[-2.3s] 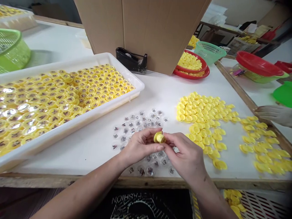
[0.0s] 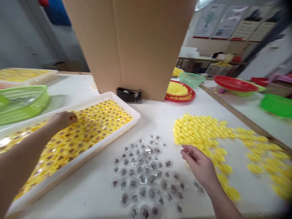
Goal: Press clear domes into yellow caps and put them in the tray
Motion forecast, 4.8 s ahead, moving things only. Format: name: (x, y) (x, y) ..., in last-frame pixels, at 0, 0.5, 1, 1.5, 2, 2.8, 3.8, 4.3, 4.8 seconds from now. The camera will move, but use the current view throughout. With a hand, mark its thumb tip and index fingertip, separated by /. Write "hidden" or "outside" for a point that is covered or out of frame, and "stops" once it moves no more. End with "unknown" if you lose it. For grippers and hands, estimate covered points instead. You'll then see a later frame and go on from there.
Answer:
yellow cap: hidden (180, 141) (174, 149) (148, 153) (147, 152) (153, 162) stops
clear dome: hidden hidden hidden (166, 146) (163, 153) (155, 162) (157, 163) (153, 165) (152, 165)
left hand: (79, 120)/(78, 120) (120, 137)/(120, 133) (150, 153)/(150, 150) (144, 149)/(148, 146) (144, 151)/(148, 144) (152, 161)/(154, 155) (155, 170)/(156, 156) (158, 168)/(158, 160) (155, 167)/(155, 162)
right hand: (184, 152)/(183, 148) (178, 143)/(181, 142) (174, 150)/(173, 146) (164, 151)/(161, 144) (164, 149)/(161, 149) (156, 167)/(153, 160) (159, 167)/(154, 159) (155, 170)/(156, 159) (157, 168)/(156, 164)

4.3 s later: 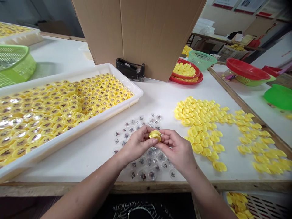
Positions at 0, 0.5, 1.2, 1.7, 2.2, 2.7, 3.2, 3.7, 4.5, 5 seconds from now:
yellow cap: (155, 136) (153, 136) (85, 104) hidden hidden hidden hidden hidden hidden hidden
clear dome: (155, 137) (153, 138) (85, 103) hidden hidden hidden hidden hidden hidden hidden
yellow cap: hidden hidden hidden hidden (200, 149) (173, 150) (156, 137) (162, 142) stops
clear dome: (191, 159) (191, 159) (191, 159) (191, 159) (191, 159) (191, 160) (191, 160) (176, 145) (164, 142) (166, 144)
left hand: (160, 140)/(160, 134) (156, 140)/(156, 136) (87, 105)/(92, 103) (87, 111)/(92, 109) (109, 110)/(113, 103) (173, 143)/(176, 143) (155, 133)/(158, 131) (159, 138)/(163, 137) (161, 143)/(161, 135) (163, 145)/(163, 136)
right hand: (156, 142)/(158, 133) (158, 141)/(156, 137) (165, 136)/(164, 130) (208, 140)/(208, 135) (200, 151)/(202, 149) (178, 154)/(179, 149) (194, 164)/(191, 161) (178, 153)/(176, 144) (164, 147)/(164, 137) (167, 148)/(164, 140)

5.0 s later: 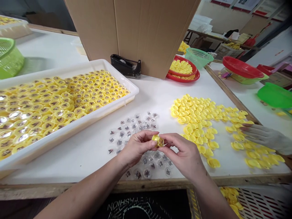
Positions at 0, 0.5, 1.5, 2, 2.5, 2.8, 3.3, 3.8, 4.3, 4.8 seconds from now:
yellow cap: (156, 141) (156, 140) (111, 101) (76, 102) hidden hidden hidden hidden hidden hidden
clear dome: (160, 142) (158, 142) (113, 100) (77, 101) hidden hidden hidden hidden hidden hidden
yellow cap: hidden hidden hidden hidden (187, 137) (175, 137) (146, 128) (154, 135) (156, 139) (158, 137)
left hand: (157, 143)/(158, 135) (159, 147)/(160, 134) (113, 107)/(113, 100) (73, 104)/(83, 104) (103, 101)/(106, 98) (155, 134)/(156, 130) (147, 125)/(148, 123) (152, 131)/(156, 129) (155, 136)/(157, 133) (158, 142)/(159, 133)
right hand: (162, 146)/(159, 138) (163, 145)/(157, 140) (167, 140)/(167, 128) (178, 139)/(179, 129) (191, 140)/(188, 135) (175, 140)/(177, 137) (165, 141)/(160, 137) (165, 140)/(163, 131) (159, 145)/(158, 135) (161, 143)/(159, 134)

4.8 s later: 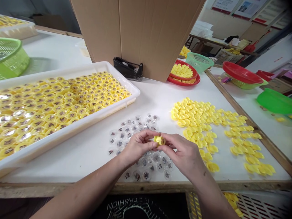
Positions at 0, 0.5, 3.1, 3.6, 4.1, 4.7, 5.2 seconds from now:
yellow cap: (208, 158) (208, 158) (208, 158) (214, 156) (149, 136) (150, 137) (151, 140)
clear dome: hidden hidden hidden hidden (164, 141) (164, 138) (154, 140)
right hand: (161, 146)/(159, 136) (161, 145)/(159, 136) (210, 162)/(213, 156) (209, 158)/(212, 151) (165, 143)/(161, 136) (163, 141)/(163, 136) (156, 144)/(153, 138)

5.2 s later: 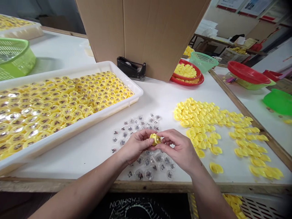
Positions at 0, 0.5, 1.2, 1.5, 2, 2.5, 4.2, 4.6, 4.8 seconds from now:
yellow cap: (216, 168) (216, 168) (216, 168) (216, 168) (216, 168) (216, 168) (215, 167) (186, 157) (160, 139)
left hand: (156, 140)/(157, 134) (156, 141)/(157, 134) (157, 143)/(158, 134) (159, 144)/(161, 133) (158, 142)/(155, 135) (157, 146)/(157, 141) (129, 114)/(130, 106) (171, 148)/(173, 145) (158, 134)/(162, 133)
right hand: (159, 144)/(157, 137) (159, 143)/(158, 136) (162, 144)/(157, 138) (162, 145)/(159, 138) (157, 145)/(157, 135) (157, 147)/(158, 143) (218, 173)/(214, 162) (182, 161)/(185, 154) (172, 145)/(170, 140)

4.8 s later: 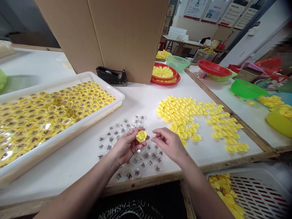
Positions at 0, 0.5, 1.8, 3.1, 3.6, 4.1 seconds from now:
yellow cap: (141, 136) (136, 133) (140, 143) (54, 90) (60, 103) hidden
clear dome: hidden (155, 146) (142, 143) (57, 89) (62, 102) hidden
left hand: (139, 132)/(143, 130) (134, 129)/(138, 129) (142, 139)/(146, 136) (67, 95)/(66, 92) (62, 102)/(63, 102) unknown
right hand: (153, 140)/(151, 136) (156, 146)/(157, 144) (145, 143)/(141, 143) unknown

